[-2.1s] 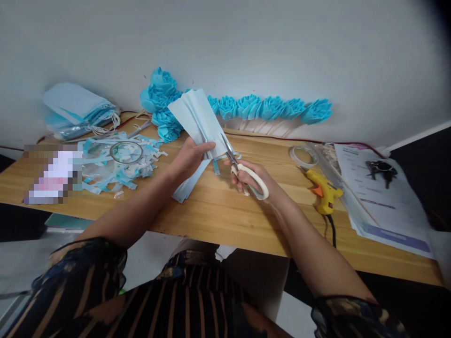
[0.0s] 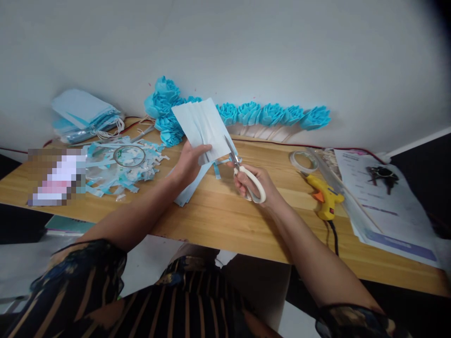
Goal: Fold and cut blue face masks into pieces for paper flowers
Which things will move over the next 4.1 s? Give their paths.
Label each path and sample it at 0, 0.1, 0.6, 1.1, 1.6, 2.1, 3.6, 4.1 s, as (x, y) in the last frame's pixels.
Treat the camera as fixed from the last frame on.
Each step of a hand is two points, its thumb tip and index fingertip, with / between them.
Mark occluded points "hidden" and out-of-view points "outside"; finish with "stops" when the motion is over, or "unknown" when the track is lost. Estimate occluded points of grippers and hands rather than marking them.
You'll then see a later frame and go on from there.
left hand: (213, 145)/(212, 132) (213, 145)/(211, 132) (215, 142)/(212, 128) (220, 147)/(215, 131) (227, 154)/(223, 145) (226, 153)/(222, 145) (220, 145)/(212, 132) (220, 145)/(213, 131)

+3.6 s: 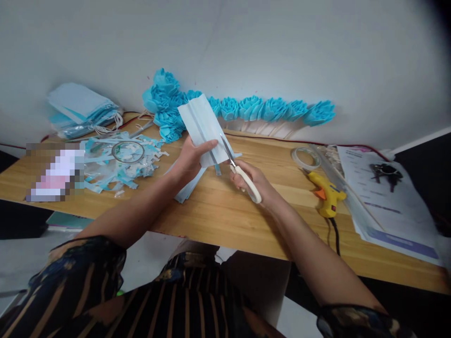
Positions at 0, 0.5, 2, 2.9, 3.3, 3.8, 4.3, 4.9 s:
pleated pale blue face mask: (204, 130) (204, 130) (214, 137) (212, 136) (213, 137) (213, 137) (212, 138) (210, 141)
left hand: (221, 140)/(213, 127) (220, 141)/(213, 126) (227, 148)/(221, 138) (227, 146)/(221, 136) (227, 147)/(221, 137) (227, 146)/(221, 137) (216, 134)/(218, 131) (221, 139)/(219, 139)
right hand: (226, 176)/(220, 164) (227, 173)/(223, 165) (231, 169)/(233, 146) (229, 169)/(234, 145) (230, 168)/(234, 146) (229, 168)/(234, 145) (228, 168)/(234, 145) (224, 172)/(228, 151)

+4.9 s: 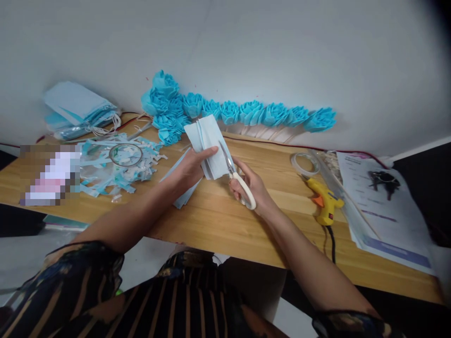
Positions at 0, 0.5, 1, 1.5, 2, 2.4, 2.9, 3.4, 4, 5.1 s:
pleated pale blue face mask: (209, 146) (208, 145) (213, 149) (215, 154) (215, 152) (215, 153) (215, 153) (215, 154) (214, 154) (212, 161)
left hand: (220, 146)/(218, 145) (222, 147)/(220, 145) (224, 149)/(222, 147) (226, 151)/(225, 151) (226, 151)/(224, 150) (224, 150)/(223, 150) (223, 149)/(223, 151) (223, 149)/(222, 150) (224, 149)/(222, 152) (220, 148)/(217, 150)

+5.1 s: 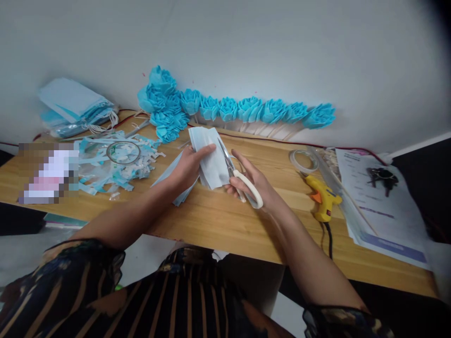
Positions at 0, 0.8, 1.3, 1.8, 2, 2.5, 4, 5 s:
pleated pale blue face mask: (210, 158) (217, 162) (216, 161) (216, 161) (216, 161) (216, 161) (212, 166) (214, 172)
left hand: (218, 145)/(215, 147) (225, 152)/(222, 155) (223, 150)/(221, 154) (223, 150)/(221, 152) (223, 149)/(221, 152) (223, 149)/(221, 151) (218, 143)/(212, 148) (225, 153)/(219, 156)
right hand: (225, 179)/(230, 150) (229, 175)/(228, 149) (233, 174)/(229, 150) (231, 173)/(229, 150) (230, 174)/(230, 150) (228, 172)/(229, 150) (225, 176)/(224, 152) (226, 176)/(225, 152)

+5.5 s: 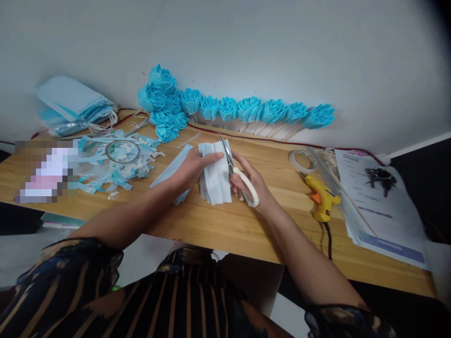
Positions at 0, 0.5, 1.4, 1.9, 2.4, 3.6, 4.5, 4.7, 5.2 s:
white-handled scissors: (233, 170) (234, 169) (234, 169) (238, 171) (258, 167) hidden (310, 185) (315, 174) (308, 153)
pleated pale blue face mask: (215, 173) (216, 173) (216, 173) (212, 172) (213, 173) (224, 190) stops
left hand: (227, 154)/(220, 158) (227, 154)/(220, 159) (226, 154)/(220, 158) (224, 152)/(218, 155) (226, 158)/(216, 161) (225, 76)/(235, 79) unknown
right hand: (227, 173)/(226, 151) (226, 173)/(226, 150) (223, 174)/(226, 149) (224, 176)/(229, 147) (238, 164)/(240, 142) (299, 166)/(250, 176) (278, 150)/(258, 148) (279, 148)/(261, 149) (279, 145)/(261, 146)

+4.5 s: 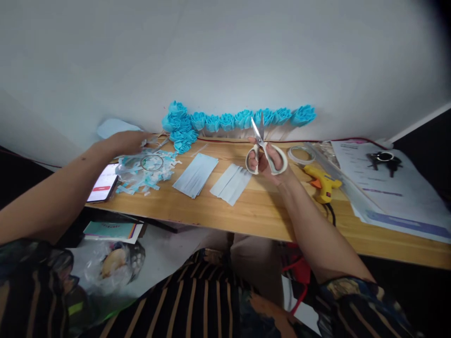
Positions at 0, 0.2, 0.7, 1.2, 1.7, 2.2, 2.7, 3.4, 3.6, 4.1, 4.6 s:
white-handled scissors: (263, 146) (263, 141) (263, 135) (264, 136) (265, 156) (270, 154) stops
pleated pale blue face mask: (231, 184) (231, 184) (231, 184) (231, 184) (234, 183) (232, 184) (234, 169) (230, 160) (230, 162) (234, 164) (230, 162)
right hand: (264, 142)/(252, 145) (264, 141)/(254, 145) (265, 140)/(255, 144) (263, 141)/(254, 143) (265, 168)/(263, 159) (240, 173)/(241, 173) (245, 156)/(243, 151) (250, 148)/(250, 161) (254, 146)/(244, 154) (243, 155)/(243, 159) (249, 151)/(248, 159)

